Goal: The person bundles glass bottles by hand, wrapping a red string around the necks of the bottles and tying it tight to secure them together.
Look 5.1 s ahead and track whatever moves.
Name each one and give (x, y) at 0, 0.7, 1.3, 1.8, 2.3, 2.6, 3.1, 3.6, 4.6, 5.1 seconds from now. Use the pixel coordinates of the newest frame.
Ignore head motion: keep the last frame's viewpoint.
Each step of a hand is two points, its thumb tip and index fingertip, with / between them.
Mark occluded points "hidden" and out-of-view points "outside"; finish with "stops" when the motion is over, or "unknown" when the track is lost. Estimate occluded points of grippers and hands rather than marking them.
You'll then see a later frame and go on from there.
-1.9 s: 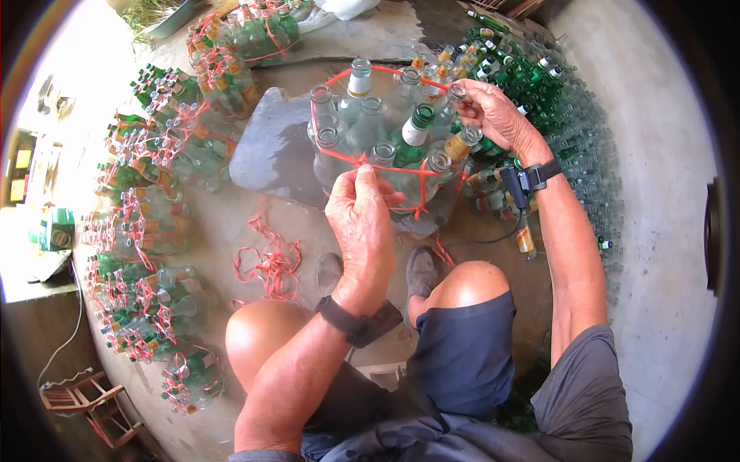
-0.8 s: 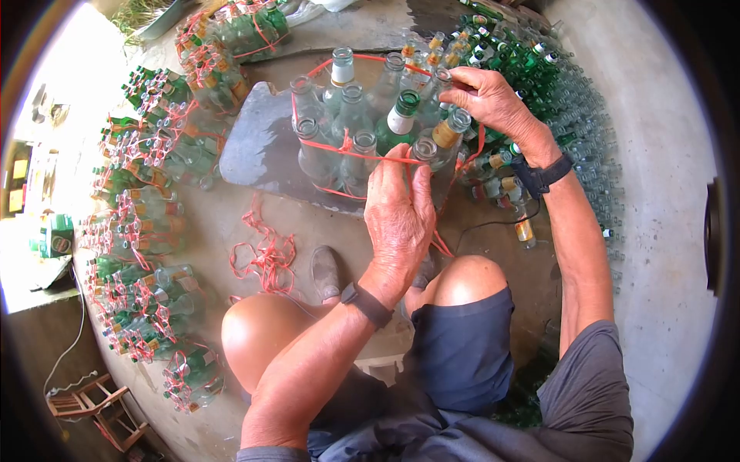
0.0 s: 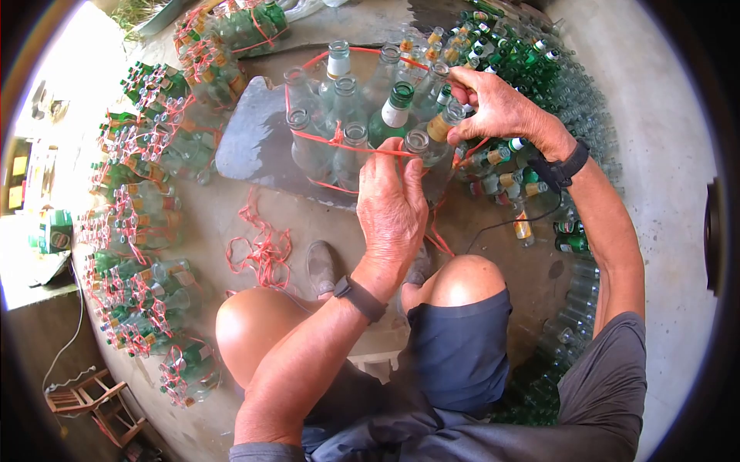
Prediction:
right hand: (450, 141)/(457, 95) (446, 142)/(450, 94) (445, 137)/(462, 137) (452, 137)/(462, 140) (449, 144)/(454, 144) (435, 167)/(442, 170) (418, 176)/(428, 173) (400, 154)/(407, 149) (397, 139)/(408, 131) (415, 122)/(430, 115)

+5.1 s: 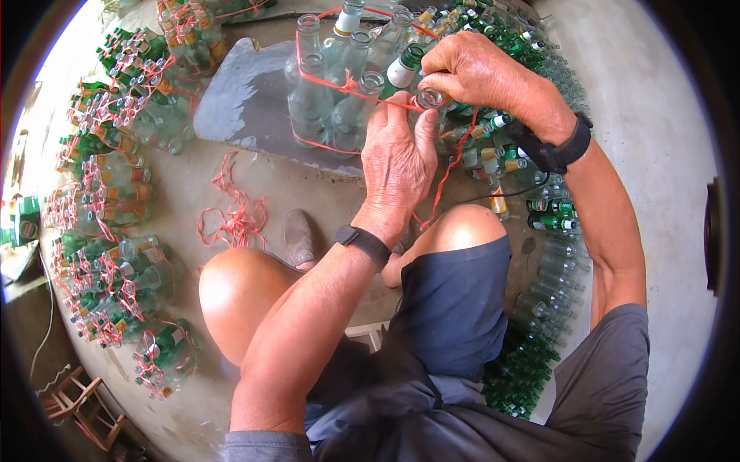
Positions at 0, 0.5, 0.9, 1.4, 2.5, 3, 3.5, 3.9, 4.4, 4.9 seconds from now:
left hand: (431, 115)/(407, 94) (430, 114)/(408, 96) (422, 117)/(400, 99) (428, 130)/(436, 142) (382, 109)/(365, 128) (379, 109)/(363, 129) (379, 106)/(366, 129) (377, 104)/(371, 127) (390, 107)/(387, 125) (398, 109)/(399, 124)
right hand: (423, 82)/(437, 78) (453, 113)/(462, 116) (441, 139)/(450, 142) (427, 175)/(424, 174) (410, 98)/(392, 104) (409, 95)/(399, 104) (422, 101)/(418, 100) (417, 90)/(421, 87) (442, 70)/(448, 66) (416, 82)/(435, 71)

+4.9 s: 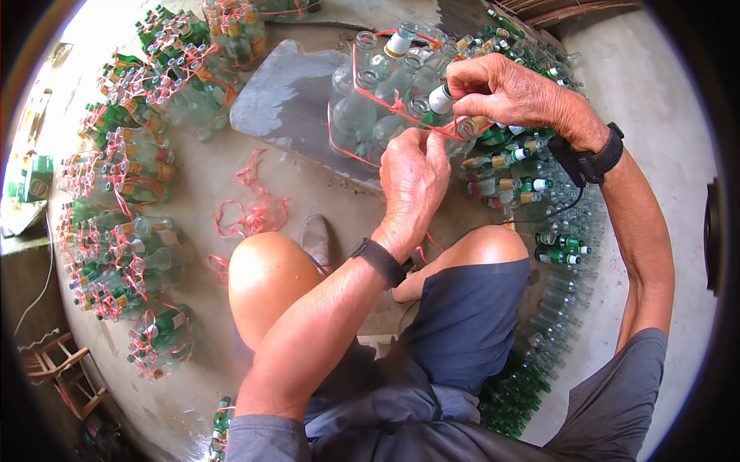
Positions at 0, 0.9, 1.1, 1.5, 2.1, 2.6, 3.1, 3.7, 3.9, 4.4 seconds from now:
red plastic string: (428, 127) (439, 130) stops
left hand: (437, 134)/(434, 147) (439, 134)/(437, 139) (438, 133)/(438, 138) (436, 131)/(438, 137) (436, 133)/(437, 140) (437, 134)/(436, 139) (435, 135)/(435, 139) (434, 136)/(434, 142) (432, 142)/(432, 147) (429, 150)/(431, 157)
right hand: (459, 112)/(476, 105) (469, 83)/(476, 73) (463, 75)/(466, 65) (457, 72)/(460, 68) (456, 71)/(460, 71) (453, 71)/(460, 72) (451, 69)/(462, 69) (449, 72)/(453, 75) stops

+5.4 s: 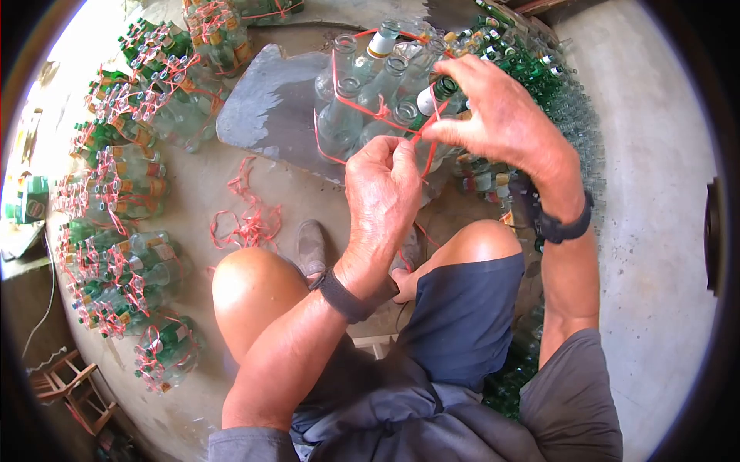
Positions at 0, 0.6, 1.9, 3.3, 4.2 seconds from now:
red plastic string: (414, 133) (410, 131) (429, 123) (411, 120) (390, 121)
left hand: (406, 143)/(409, 149) (405, 136)/(410, 146) (414, 112)/(408, 118) (378, 97)/(372, 97) (373, 108)/(368, 114)
right hand: (435, 115)/(445, 69) (436, 131)/(442, 74) (439, 130)/(444, 76) (437, 118)/(442, 81) (418, 112)/(417, 77)

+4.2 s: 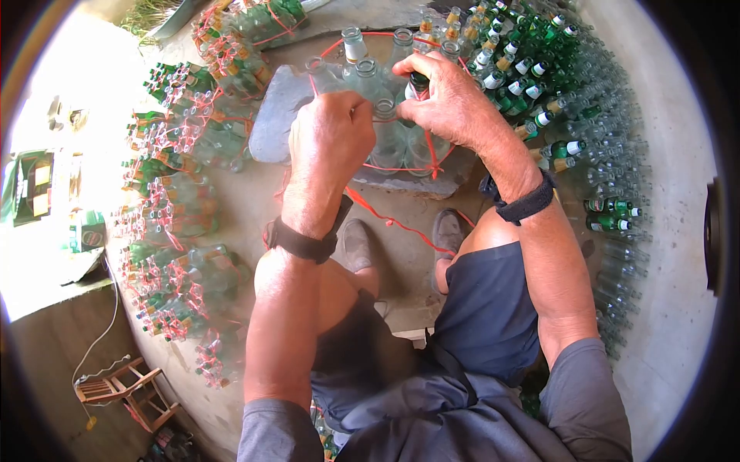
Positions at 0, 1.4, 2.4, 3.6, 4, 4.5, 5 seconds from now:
red plastic string: (382, 119) (373, 116) (368, 112) (364, 110) (369, 105) stops
left hand: (361, 111)/(361, 117) (362, 123)/(360, 129) (354, 118)/(351, 133) (356, 116)/(357, 129) (357, 110)/(360, 126) (362, 113)/(368, 125) (363, 112)/(370, 123)
right hand: (406, 104)/(399, 70) (405, 111)/(399, 71) (374, 103)/(363, 114) (373, 96)/(361, 93) (372, 85)/(369, 82) (366, 93)/(362, 86) (368, 75)/(356, 72)

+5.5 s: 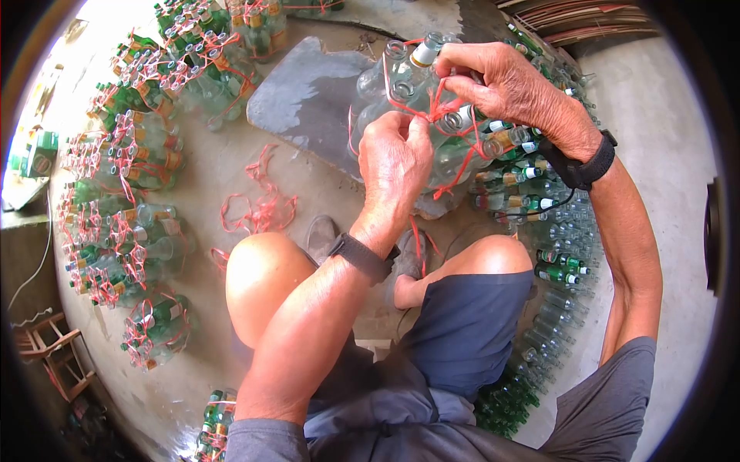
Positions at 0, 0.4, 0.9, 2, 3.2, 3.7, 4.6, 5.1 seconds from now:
left hand: (420, 118)/(416, 126) (416, 116)/(416, 122) (417, 117)/(420, 124) (405, 125)/(404, 130) (391, 136)/(393, 139) (391, 129)/(394, 136) (398, 126)/(397, 133) (402, 121)/(398, 133)
right hand: (450, 83)/(452, 74) (456, 72)/(455, 64) (447, 64)/(434, 57) (445, 72)/(440, 77) (431, 83)/(432, 68) (423, 89)/(432, 70) (429, 118)/(443, 70) (426, 116)/(443, 71)

